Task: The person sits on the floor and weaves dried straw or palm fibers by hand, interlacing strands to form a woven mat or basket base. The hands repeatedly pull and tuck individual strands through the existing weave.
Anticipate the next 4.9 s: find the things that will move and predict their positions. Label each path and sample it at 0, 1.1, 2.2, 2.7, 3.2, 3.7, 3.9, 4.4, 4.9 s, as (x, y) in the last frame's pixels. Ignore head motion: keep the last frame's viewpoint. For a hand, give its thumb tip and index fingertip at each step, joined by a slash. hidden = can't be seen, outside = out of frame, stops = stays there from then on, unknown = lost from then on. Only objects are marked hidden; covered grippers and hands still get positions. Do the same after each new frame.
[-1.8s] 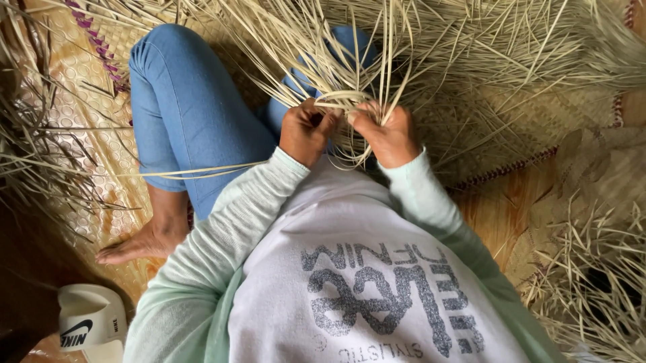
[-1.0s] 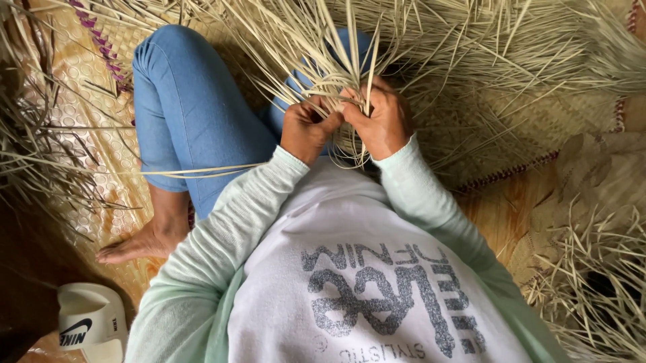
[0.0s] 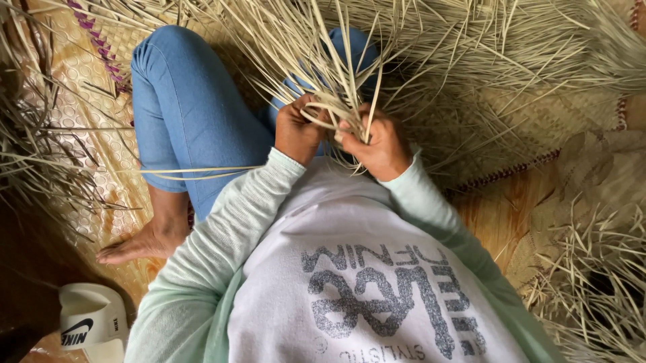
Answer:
left hand: (334, 108)/(330, 115) (337, 120)/(337, 119) (340, 111)/(335, 111) (334, 104)/(328, 110) (341, 116)/(333, 120) (344, 119)/(336, 120) (337, 116)/(333, 120) (342, 122)/(340, 120) (342, 123)/(334, 120)
right hand: (341, 136)/(344, 131) (340, 130)/(344, 130) (351, 120)/(353, 119) (340, 127)/(343, 126) (349, 126)/(351, 121) (340, 135)/(344, 131) (347, 135)/(348, 133) (343, 137)/(344, 137) (347, 105)/(349, 123)

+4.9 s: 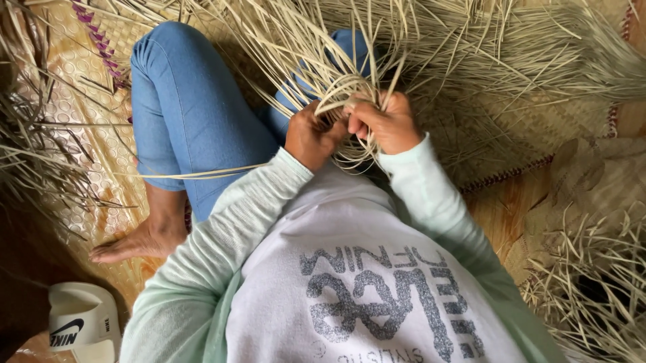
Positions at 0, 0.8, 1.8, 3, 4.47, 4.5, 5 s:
left hand: (345, 123)/(337, 120) (346, 118)/(346, 119) (346, 112)/(339, 122) (356, 120)/(356, 118) (358, 120)/(352, 128) (357, 120)/(351, 128) (354, 113)/(348, 113)
right hand: (350, 105)/(353, 123) (351, 98)/(354, 99) (357, 131)/(358, 133) (363, 101)/(362, 97) (354, 100)/(359, 119) (353, 101)/(359, 119) (354, 155)/(365, 142)

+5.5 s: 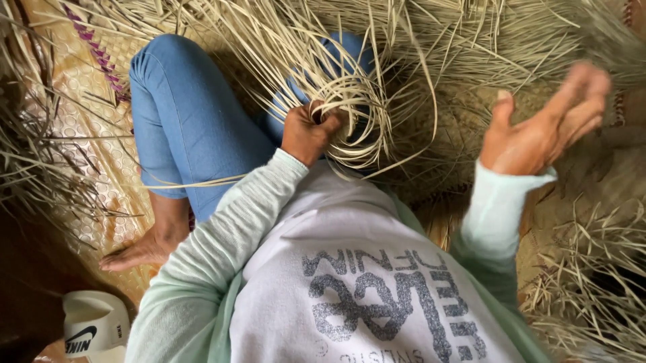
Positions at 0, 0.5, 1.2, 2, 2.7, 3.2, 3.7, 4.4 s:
partly woven straw piece with long loose strands: (346, 113) (342, 114) (338, 118) (339, 115) (334, 129) (337, 127) (333, 130) (334, 123)
left hand: (346, 118)/(342, 123) (346, 126)/(341, 128) (345, 128)/(343, 122) (346, 115)/(346, 114) (310, 52)/(303, 41) (155, 32)/outside (346, 115)/(336, 115) (347, 117)/(336, 108)
right hand: (500, 93)/(560, 72) (372, 109)/(368, 99) (351, 118)/(344, 114) (386, 88)/(382, 75) (360, 154)/(355, 153) (381, 186)/(379, 158) (347, 135)/(348, 128) (348, 108)/(337, 102)

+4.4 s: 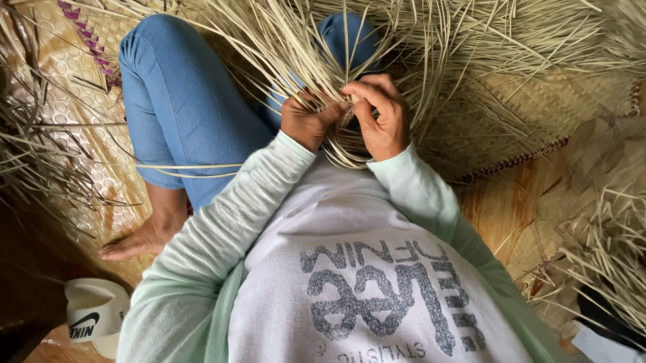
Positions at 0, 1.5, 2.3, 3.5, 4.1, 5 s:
left hand: (354, 103)/(343, 92) (354, 111)/(344, 103) (344, 105)/(344, 104) (301, 93)/(269, 90) (312, 112)/(313, 115) (312, 118)/(313, 123)
right hand: (356, 93)/(345, 87) (202, 232)/(184, 245) (350, 90)/(345, 93) (349, 83)/(350, 85) (337, 87)/(338, 86) (366, 105)/(365, 90)

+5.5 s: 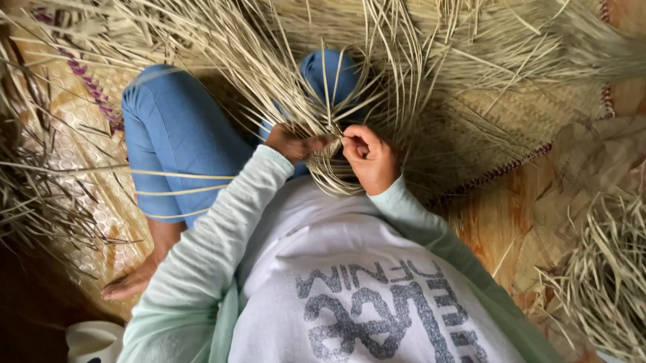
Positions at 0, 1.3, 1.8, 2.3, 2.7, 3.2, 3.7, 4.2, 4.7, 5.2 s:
partly woven straw piece with long loose strands: (330, 149) (325, 144) (321, 140) (322, 136) (321, 133) (317, 133) (318, 131) (311, 138) (312, 141) (319, 137)
left hand: (327, 133)/(317, 133) (329, 134)/(319, 139) (321, 136)/(315, 137) (329, 135)/(317, 124) (321, 127)/(311, 118) (306, 129)/(300, 121) (294, 133)/(293, 132) (301, 135)/(297, 137) (305, 140)/(302, 137) (302, 136)/(303, 134)
right hand: (347, 140)/(347, 134) (330, 139)/(338, 127) (328, 142)/(336, 130) (329, 136)/(338, 127) (328, 125)/(333, 118) (335, 119)/(338, 114) (328, 140)/(335, 120) (314, 142)/(298, 121) (299, 146)/(290, 146) (328, 119)/(318, 87)

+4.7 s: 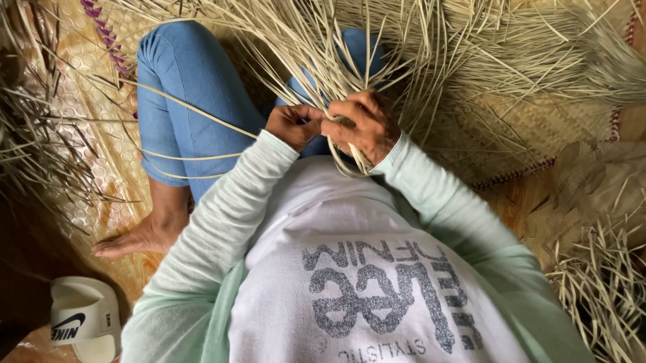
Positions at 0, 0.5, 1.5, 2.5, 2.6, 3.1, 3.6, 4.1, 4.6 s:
left hand: (331, 122)/(329, 119) (330, 117)/(330, 116) (328, 120)/(330, 116) (328, 114)/(323, 123) (323, 112)/(320, 114) (321, 110)/(318, 113) (321, 117)/(318, 123) (325, 112)/(319, 120) (330, 116)/(324, 122)
right hand: (330, 126)/(322, 125) (374, 100)/(367, 64) (326, 107)/(330, 105) (314, 85)/(301, 77) (314, 85)/(311, 69) (327, 128)/(323, 126) (332, 129)/(321, 129) (316, 100)/(318, 93) (326, 114)/(324, 103)

